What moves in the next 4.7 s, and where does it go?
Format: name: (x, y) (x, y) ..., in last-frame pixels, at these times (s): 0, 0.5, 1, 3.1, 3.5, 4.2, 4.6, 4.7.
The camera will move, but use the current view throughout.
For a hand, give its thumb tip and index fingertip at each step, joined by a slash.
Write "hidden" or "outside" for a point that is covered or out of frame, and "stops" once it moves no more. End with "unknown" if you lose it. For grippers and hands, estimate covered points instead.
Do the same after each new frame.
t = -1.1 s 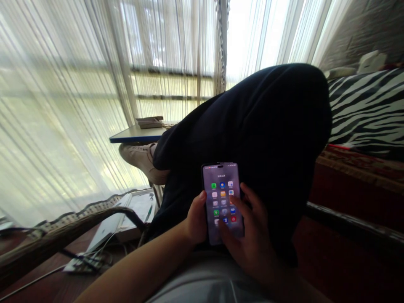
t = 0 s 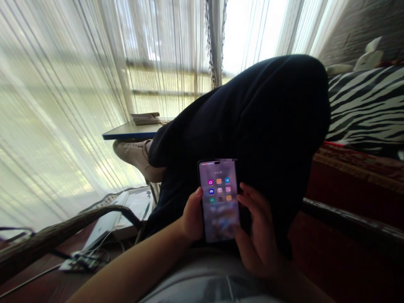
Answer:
right hand: (238, 223)/(236, 198) (228, 220)/(231, 197) (230, 225)/(239, 195) unknown

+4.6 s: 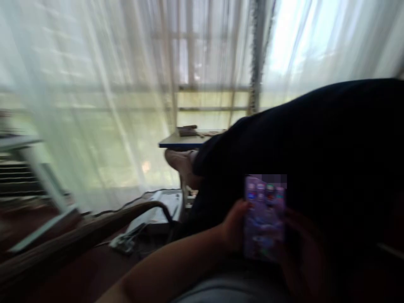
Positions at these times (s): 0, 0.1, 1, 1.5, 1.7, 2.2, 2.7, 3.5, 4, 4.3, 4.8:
left hand: (249, 203)/(275, 212) (253, 201)/(280, 209) (256, 201)/(280, 208) (256, 202)/(280, 208) (256, 202)/(277, 207) (258, 203)/(278, 206) (257, 202)/(279, 206) (257, 203)/(282, 209) (257, 202)/(281, 209) (253, 202)/(285, 212) (257, 202)/(283, 210)
right hand: (282, 241)/(285, 219) (289, 247)/(294, 223) (285, 248)/(295, 223) (282, 246)/(291, 224) (284, 245)/(290, 224) (288, 245)/(288, 225) (282, 242)/(286, 226) (290, 248)/(287, 233) (294, 254)/(287, 232) (296, 256)/(306, 233) (294, 255)/(295, 235)

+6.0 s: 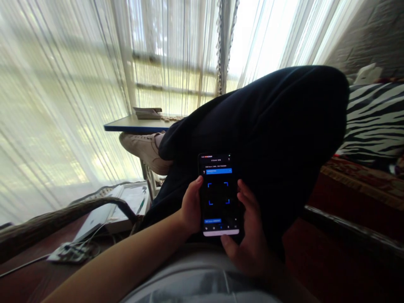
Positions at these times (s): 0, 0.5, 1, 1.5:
right hand: (225, 231)/(238, 194) (232, 230)/(235, 200) (231, 223)/(240, 197) (231, 232)/(228, 204)

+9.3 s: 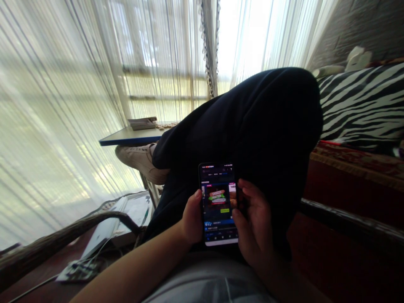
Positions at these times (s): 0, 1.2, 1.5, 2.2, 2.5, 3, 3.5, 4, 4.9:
left hand: (207, 190)/(233, 192) (205, 190)/(228, 197) (205, 189)/(232, 190) (205, 189)/(231, 195) (205, 189)/(234, 188) (206, 190)/(234, 188) (206, 189)/(233, 189) (208, 190)/(230, 191) (201, 190)/(224, 193)
right hand: (236, 210)/(242, 190) (233, 208)/(234, 196) (235, 206)/(234, 196) (228, 208)/(232, 196) (233, 207)/(234, 196) (236, 208)/(235, 196) (233, 208)/(234, 194) (237, 207)/(237, 195) (223, 209)/(228, 194)

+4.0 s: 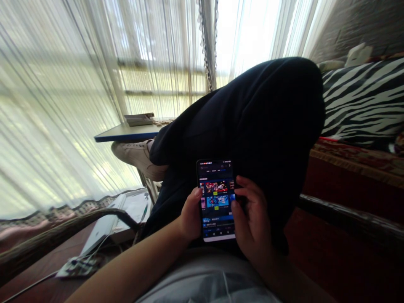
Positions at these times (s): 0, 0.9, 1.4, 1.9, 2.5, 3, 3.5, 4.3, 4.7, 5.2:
left hand: (206, 187)/(229, 187) (200, 187)/(222, 189) (196, 186)/(226, 190) (197, 186)/(222, 192) (202, 186)/(219, 185) (197, 184)/(225, 185) (201, 183)/(223, 185) (199, 181)/(223, 184) (198, 182)/(224, 182) (198, 182)/(225, 180)
right hand: (236, 203)/(235, 192) (222, 206)/(226, 190) (223, 206)/(226, 192) (229, 218)/(232, 194) (222, 223)/(222, 194) (224, 215)/(228, 194) (231, 210)/(236, 191) (226, 210)/(229, 191) stops

